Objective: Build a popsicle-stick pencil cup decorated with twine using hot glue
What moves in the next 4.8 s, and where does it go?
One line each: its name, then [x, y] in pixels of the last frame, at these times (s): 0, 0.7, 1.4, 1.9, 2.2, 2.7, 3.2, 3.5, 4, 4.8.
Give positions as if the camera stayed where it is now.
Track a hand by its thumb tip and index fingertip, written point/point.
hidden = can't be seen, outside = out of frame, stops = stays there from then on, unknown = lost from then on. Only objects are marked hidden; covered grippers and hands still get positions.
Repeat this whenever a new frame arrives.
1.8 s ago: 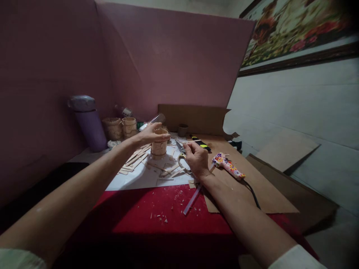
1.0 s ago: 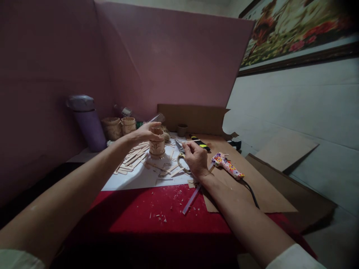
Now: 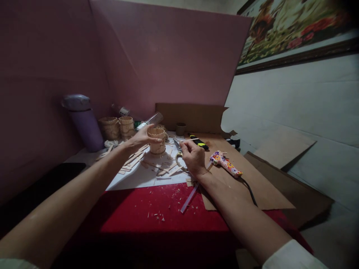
popsicle-stick cup with twine: [157, 140] [164, 150] [164, 153] [158, 147] [159, 150] [156, 146] [165, 143] [158, 144] [163, 144] [152, 136]
left hand: [165, 140]/[157, 124] [163, 135]/[165, 138] [166, 138]/[165, 142] [150, 135]/[158, 131] [149, 138]/[159, 133] [145, 133]/[156, 128] [154, 131]/[158, 127] [151, 133]/[151, 125] [158, 133]/[157, 130] [148, 127]/[141, 122]
right hand: [180, 142]/[179, 148] [171, 145]/[167, 144] [166, 149]/[166, 146] [170, 147]/[167, 143] [168, 149]/[166, 143] [167, 151]/[161, 145] [161, 158]/[174, 135] [157, 161]/[173, 135] [162, 159]/[175, 132] [178, 145]/[176, 147]

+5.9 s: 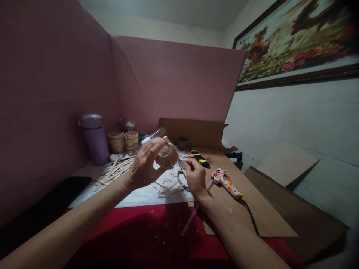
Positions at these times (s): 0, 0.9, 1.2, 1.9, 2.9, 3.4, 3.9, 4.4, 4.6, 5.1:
popsicle-stick cup with twine: [166, 155] [153, 119] [160, 146] [163, 157] [163, 157] [160, 158] stops
left hand: [170, 168]/[168, 143] [167, 134]/[181, 135] [169, 145]/[162, 121] [156, 145]/[150, 140] [148, 142]/[151, 143] [166, 159]/[167, 145] [164, 155]/[162, 142] [163, 149]/[157, 138] [161, 146]/[156, 136] [166, 152]/[160, 140]
right hand: [184, 162]/[182, 162] [184, 162]/[181, 163] [184, 162]/[181, 163] [184, 162]/[182, 163] [183, 162]/[182, 165] [182, 162]/[183, 170] stops

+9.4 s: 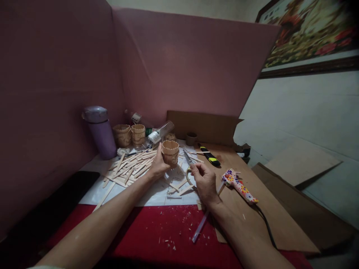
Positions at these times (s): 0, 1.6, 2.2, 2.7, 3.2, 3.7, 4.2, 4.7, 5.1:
left hand: [177, 166]/[166, 140] [176, 159]/[161, 138] [176, 159]/[161, 139] [176, 161]/[162, 140] [179, 165]/[165, 142] [155, 141]/[156, 143] [160, 144]/[162, 143] [176, 147]/[168, 131] [181, 150]/[174, 134]
right hand: [191, 164]/[191, 171] [191, 164]/[192, 173] [190, 165]/[192, 170] [189, 166]/[192, 172] [189, 166]/[194, 173] [198, 160]/[195, 172] stops

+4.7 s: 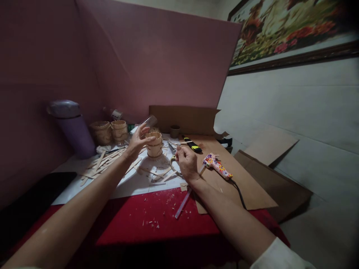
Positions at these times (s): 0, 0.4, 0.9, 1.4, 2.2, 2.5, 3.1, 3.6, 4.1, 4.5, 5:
popsicle-stick cup with twine: [154, 145] [155, 144] [154, 145] [156, 146] [158, 150] [162, 145] [172, 138] [170, 138] [169, 140] [171, 139] [173, 135]
left hand: [156, 137]/[148, 124] [161, 140]/[154, 126] [156, 140]/[156, 128] [162, 144]/[158, 126] unknown
right hand: [178, 146]/[175, 157] [177, 145]/[176, 157] [176, 145]/[175, 157] [175, 146]/[175, 158] [157, 163]/[166, 145] [162, 158]/[167, 143] [169, 150]/[180, 138] [164, 155]/[183, 136] [161, 157]/[182, 137] [162, 157]/[182, 137] [171, 150]/[180, 137]

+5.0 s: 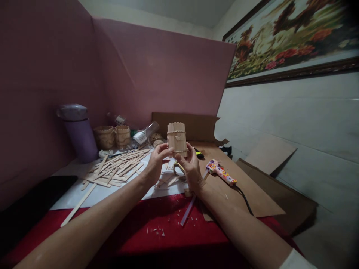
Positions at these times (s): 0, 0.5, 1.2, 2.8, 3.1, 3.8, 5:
popsicle-stick cup with twine: [177, 139] [174, 140] [168, 140] hidden [158, 149] stops
gold-handled scissors: [178, 167] [178, 167] [178, 167] [178, 167] [178, 167] [178, 163] [188, 150]
right hand: [177, 153]/[184, 141] [176, 155]/[178, 142] [172, 156]/[182, 143] [178, 152]/[180, 148] [183, 148]/[180, 152] [183, 168]/[182, 163] [186, 147]/[192, 150]

